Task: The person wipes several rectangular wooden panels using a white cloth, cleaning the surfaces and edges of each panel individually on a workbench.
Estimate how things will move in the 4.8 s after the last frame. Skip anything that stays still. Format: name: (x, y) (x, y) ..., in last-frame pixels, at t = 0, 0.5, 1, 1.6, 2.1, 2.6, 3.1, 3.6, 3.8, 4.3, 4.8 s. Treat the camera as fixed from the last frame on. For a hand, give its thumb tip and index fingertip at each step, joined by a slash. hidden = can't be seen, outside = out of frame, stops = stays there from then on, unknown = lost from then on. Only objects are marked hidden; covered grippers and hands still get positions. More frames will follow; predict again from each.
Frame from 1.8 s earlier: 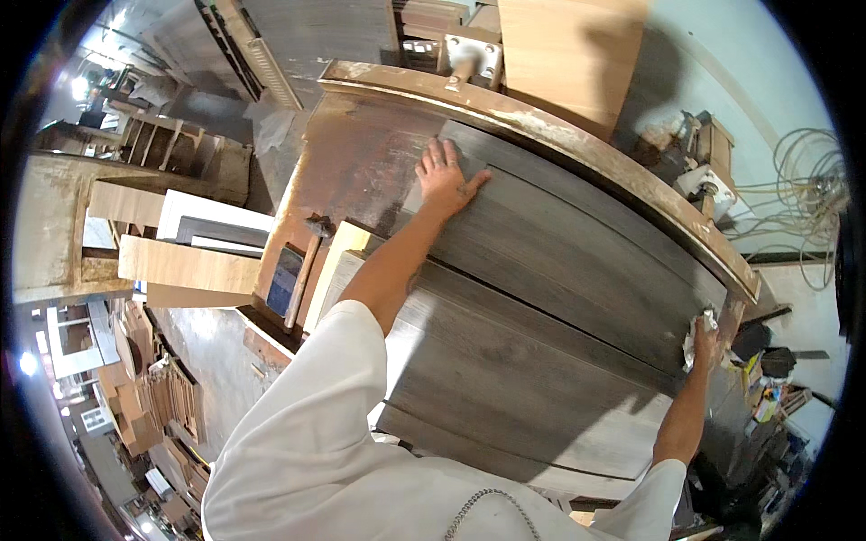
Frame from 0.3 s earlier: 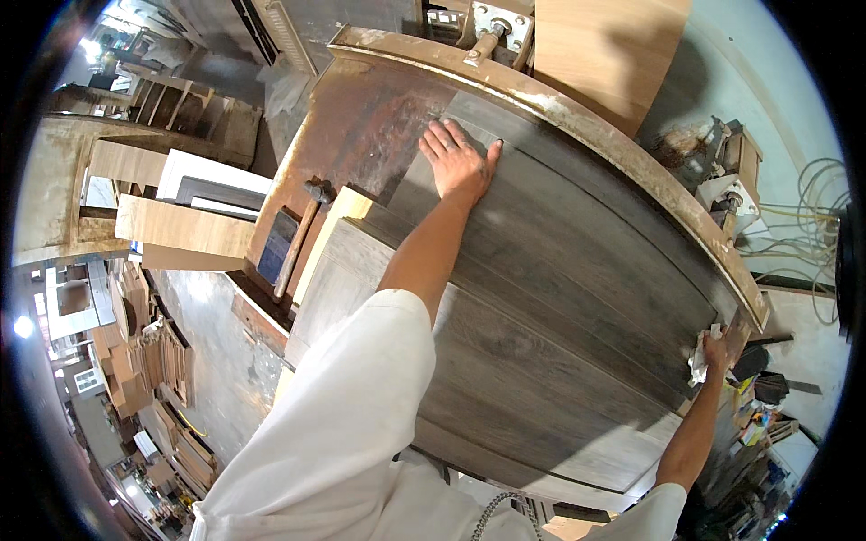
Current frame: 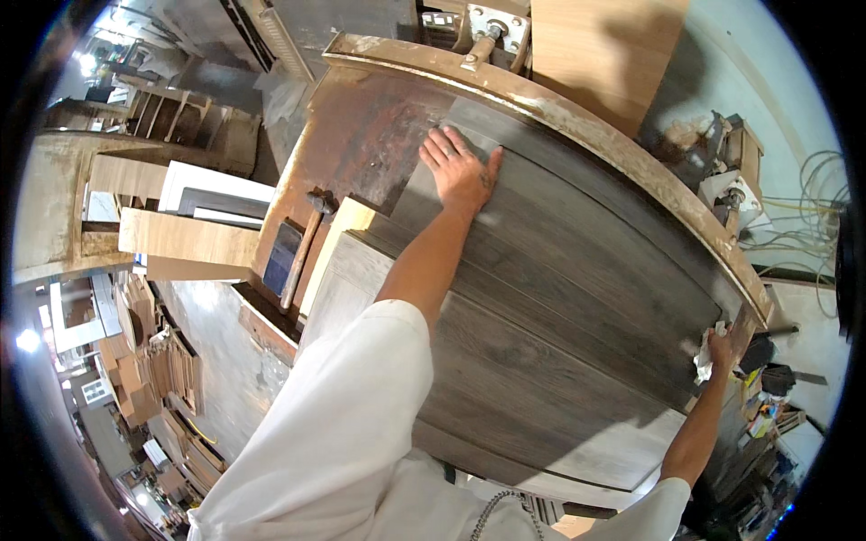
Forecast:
white cloth: (706, 352) (700, 348) (706, 354) (704, 344) (703, 350) (706, 351) (706, 348) (742, 318) (716, 320) (740, 351) (700, 495)
grey wooden door panel: (585, 241) (580, 252) (589, 254) (581, 245) (580, 250) (578, 246) (584, 243) (592, 250) (600, 256) (600, 246) (577, 335)
left hand: (494, 151)/(441, 130) (488, 154)/(437, 130) (489, 154)/(438, 125) (484, 152)/(433, 124) (491, 152)/(436, 129) (492, 153)/(440, 132) (486, 152)/(432, 126) (455, 109)/(413, 100) (441, 98)/(403, 101) (412, 72)/(400, 97) (227, 332)/(228, 314)
right hand: (709, 327)/(728, 321) (704, 324)/(728, 318) (705, 334)/(723, 330) (710, 325)/(722, 326) (717, 325)/(732, 310) (716, 328)/(728, 322) (731, 329)/(734, 323) (756, 334)/(754, 329) (735, 307)/(736, 303) (761, 346)/(758, 341) (717, 501)/(730, 487)

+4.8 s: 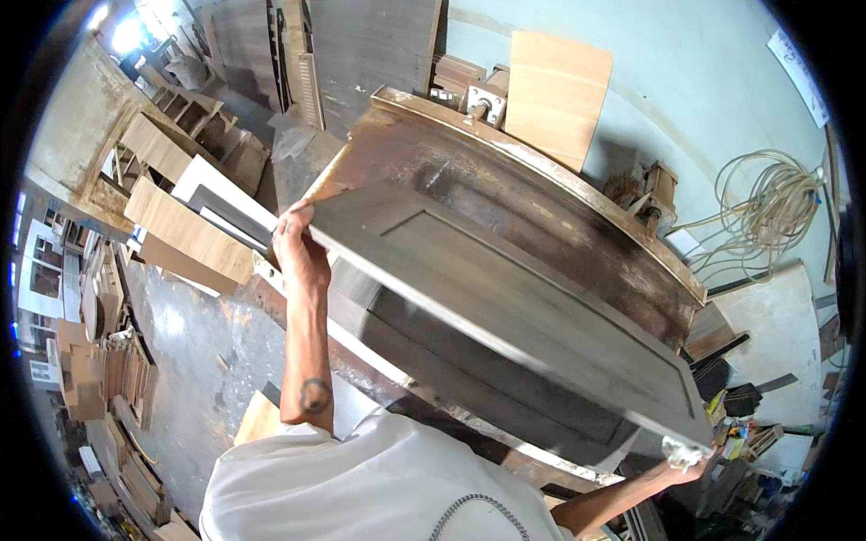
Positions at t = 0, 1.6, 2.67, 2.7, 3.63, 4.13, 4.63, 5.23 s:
white cloth: (682, 453) (511, 368) (362, 297) (366, 301) (411, 362) outside (526, 537) outside
grey wooden door panel: (534, 308) (491, 324) (505, 329) stops
grey wooden door panel: hidden hidden hidden hidden hidden hidden (486, 501) (636, 499)
left hand: (307, 212)/(310, 203) (321, 280)/(327, 287) (323, 281)/(333, 284) (323, 281)/(332, 284) (323, 282)/(329, 279) (314, 302)/(306, 284) (479, 496)/(495, 480) outside
right hand: (702, 451)/(711, 437) (539, 354)/(553, 336) (353, 327)/(349, 301) (356, 330)/(353, 305) (409, 383)/(413, 358) outside outside/(542, 533) outside

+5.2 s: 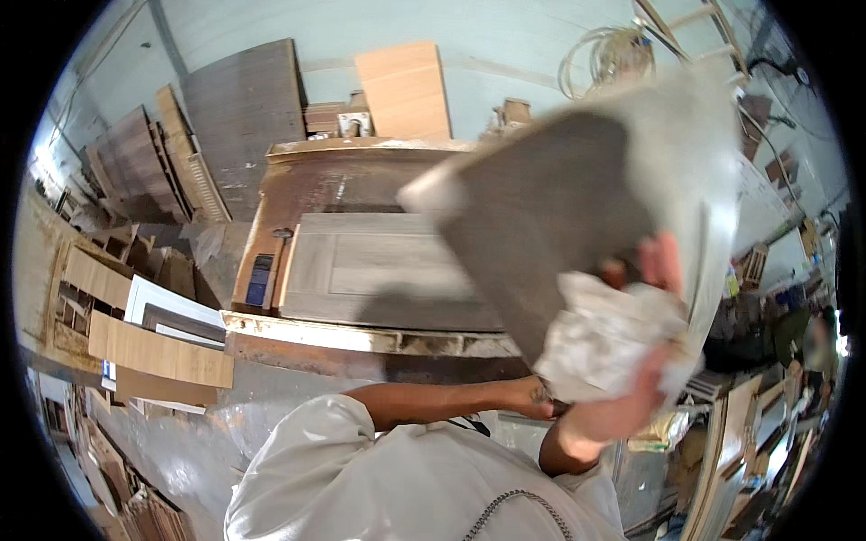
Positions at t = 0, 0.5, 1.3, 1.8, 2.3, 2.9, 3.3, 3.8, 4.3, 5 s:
white cloth: (605, 335) (485, 327) (530, 219) (573, 229) (582, 236) (578, 232) (582, 233) (569, 232) (575, 218) (578, 219)
grey wooden door panel: (595, 230) (465, 177) (458, 176) (455, 202) (450, 205) (460, 231) (448, 206) (458, 203) (460, 204) (440, 204)
left hand: (569, 405)/(580, 393) (453, 202)/(463, 204) (455, 183)/(466, 211) (367, 188)/(337, 186) (370, 187)/(341, 185) unknown
right hand: (678, 361)/(644, 256) (492, 309)/(489, 305) (529, 208)/(533, 212) (562, 214)/(582, 218) (568, 219)/(589, 214) (564, 216)/(578, 204) (569, 215)/(583, 206) (558, 216)/(574, 204) (562, 215)/(574, 209) (565, 208)/(573, 185)

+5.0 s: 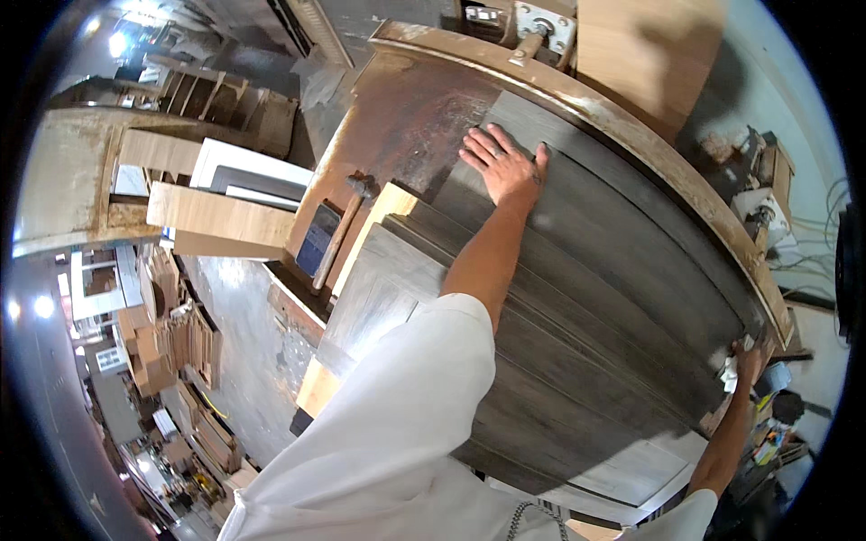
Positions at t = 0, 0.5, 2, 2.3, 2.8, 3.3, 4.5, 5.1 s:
white cloth: (733, 368) (732, 379) (731, 373) (734, 371) (751, 367) hidden (635, 506) (636, 512)
grey wooden door panel: (629, 250) (643, 246) (651, 246) (651, 245) (671, 262) (604, 442) (532, 402) (483, 411)
right hand: (737, 343)/(764, 328) (739, 353)/(764, 343) (737, 349)/(757, 347) (746, 347)/(761, 354) (768, 359)/(762, 361) (670, 537)/(680, 537) (654, 510)/(659, 499) (660, 528)/(662, 514)

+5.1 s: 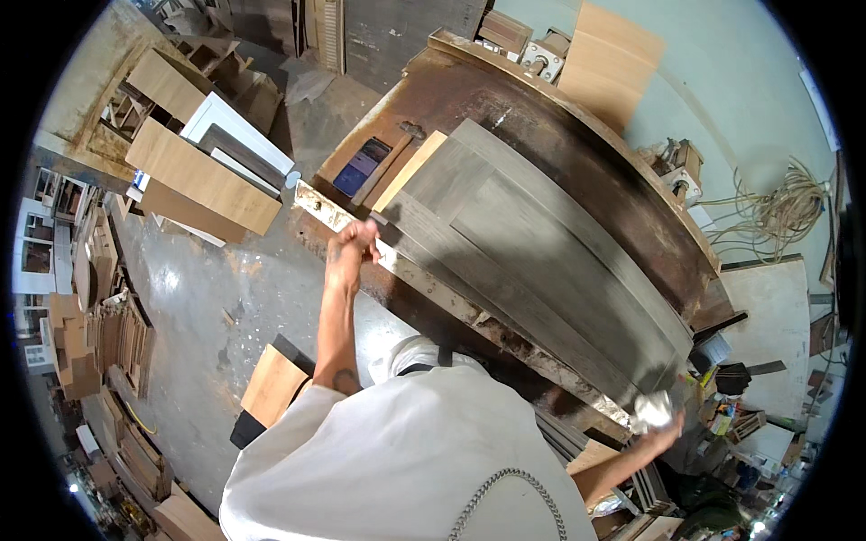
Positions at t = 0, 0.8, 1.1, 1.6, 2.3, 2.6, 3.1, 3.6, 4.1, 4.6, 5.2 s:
white cloth: (651, 411) (453, 222) (479, 251) (461, 236) (468, 233) (435, 210) (438, 222) (609, 387) (652, 412) (637, 414) (645, 406)
grey wooden door panel: (545, 264) (539, 262) (539, 258) (536, 258) (536, 256) (529, 254) (525, 258) (604, 310) (632, 335) (640, 336) (643, 338)
left hand: (371, 222)/(373, 239) (401, 195)/(402, 203) (400, 194)/(401, 200) (403, 195)/(405, 205) (403, 194)/(405, 197) (403, 192)/(405, 199) (398, 196)/(401, 202) (424, 202)/(416, 189) (604, 338)/(613, 311) (606, 339)/(614, 311) unknown
right hand: (681, 412)/(674, 404) (454, 228)/(450, 208) (483, 233)/(475, 222) (458, 240)/(456, 219) (460, 223)/(452, 210) (433, 203)/(428, 191) (442, 217)/(432, 201) (613, 385)/(621, 380) (647, 416)/(657, 411) (646, 412)/(655, 410) (645, 408)/(653, 405)

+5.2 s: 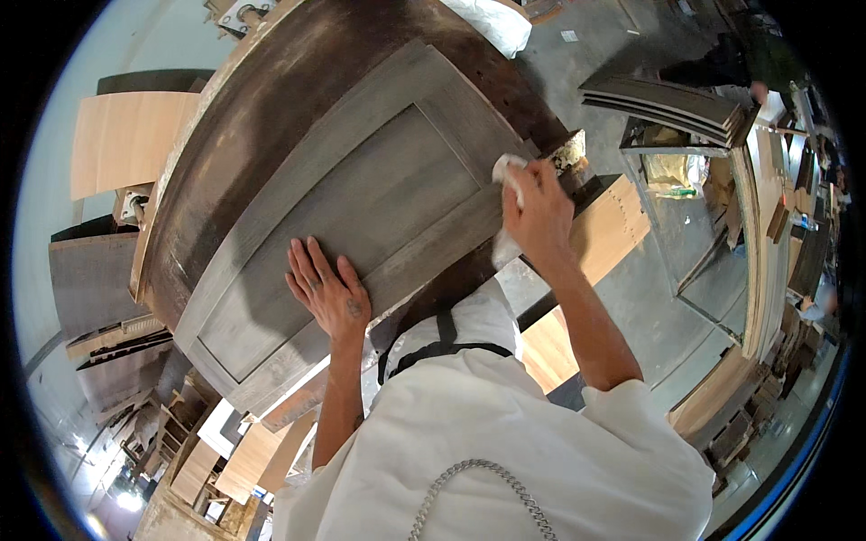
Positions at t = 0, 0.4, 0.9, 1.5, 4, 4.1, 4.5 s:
white cloth: (509, 183) (504, 191) (508, 196) (635, 168) (525, 173) (600, 224) (626, 282)
grey wooden door panel: (344, 224) (346, 220) (348, 224) (362, 215) (285, 276) (333, 244) (333, 244)
right hand: (513, 183)/(517, 165) (501, 200)/(507, 182) (508, 198)/(514, 188) (644, 157)/(652, 149) (545, 155)/(548, 132) (605, 204)/(623, 190) (640, 271)/(631, 265)

